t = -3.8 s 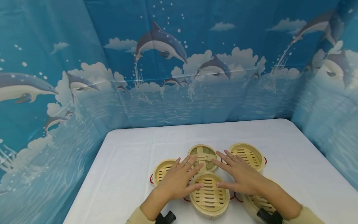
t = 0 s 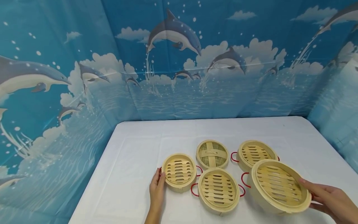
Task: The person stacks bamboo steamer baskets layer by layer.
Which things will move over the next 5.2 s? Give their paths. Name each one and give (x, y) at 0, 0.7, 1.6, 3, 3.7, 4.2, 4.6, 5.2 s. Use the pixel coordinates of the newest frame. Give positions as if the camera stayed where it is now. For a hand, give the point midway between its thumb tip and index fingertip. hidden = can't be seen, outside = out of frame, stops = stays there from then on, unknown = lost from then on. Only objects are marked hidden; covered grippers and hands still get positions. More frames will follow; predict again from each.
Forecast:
bamboo steamer basket with red handles: (278, 187) (209, 157) (186, 163) (178, 166) stops
right hand: (300, 181) (229, 151) (204, 155) (196, 160) (196, 160) (197, 161) (196, 160) (219, 156)

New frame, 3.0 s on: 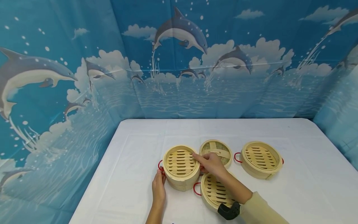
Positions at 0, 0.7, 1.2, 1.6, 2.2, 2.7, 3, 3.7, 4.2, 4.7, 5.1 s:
right hand: (199, 159) (200, 159) (200, 160) (200, 159) (223, 156) (246, 169) (244, 176) (240, 183) (240, 186) (241, 187) (239, 183)

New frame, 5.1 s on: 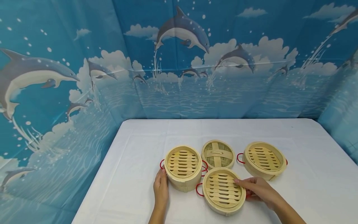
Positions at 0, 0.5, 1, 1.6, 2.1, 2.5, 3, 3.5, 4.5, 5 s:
bamboo steamer basket with red handles: (224, 191) (225, 192) (230, 193) (240, 188) (226, 172) (210, 163) (196, 160) (189, 159) (184, 159) (184, 159)
right hand: (242, 184) (242, 185) (248, 188) (261, 185) (247, 168) (230, 160) (216, 154) (209, 153) (204, 152) (202, 151)

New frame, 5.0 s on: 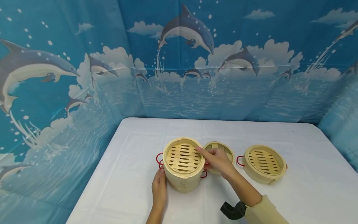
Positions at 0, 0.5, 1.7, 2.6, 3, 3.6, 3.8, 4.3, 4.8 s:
right hand: (203, 153) (201, 154) (201, 152) (209, 156) (239, 167) (292, 180) (301, 178) (294, 166) (285, 161)

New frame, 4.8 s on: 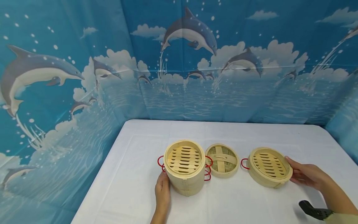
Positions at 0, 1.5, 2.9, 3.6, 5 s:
bamboo steamer basket with red handles: (270, 167) (269, 168) (214, 132) (189, 146) (187, 151)
right hand: (290, 164) (290, 165) (237, 129) (213, 142) (210, 146)

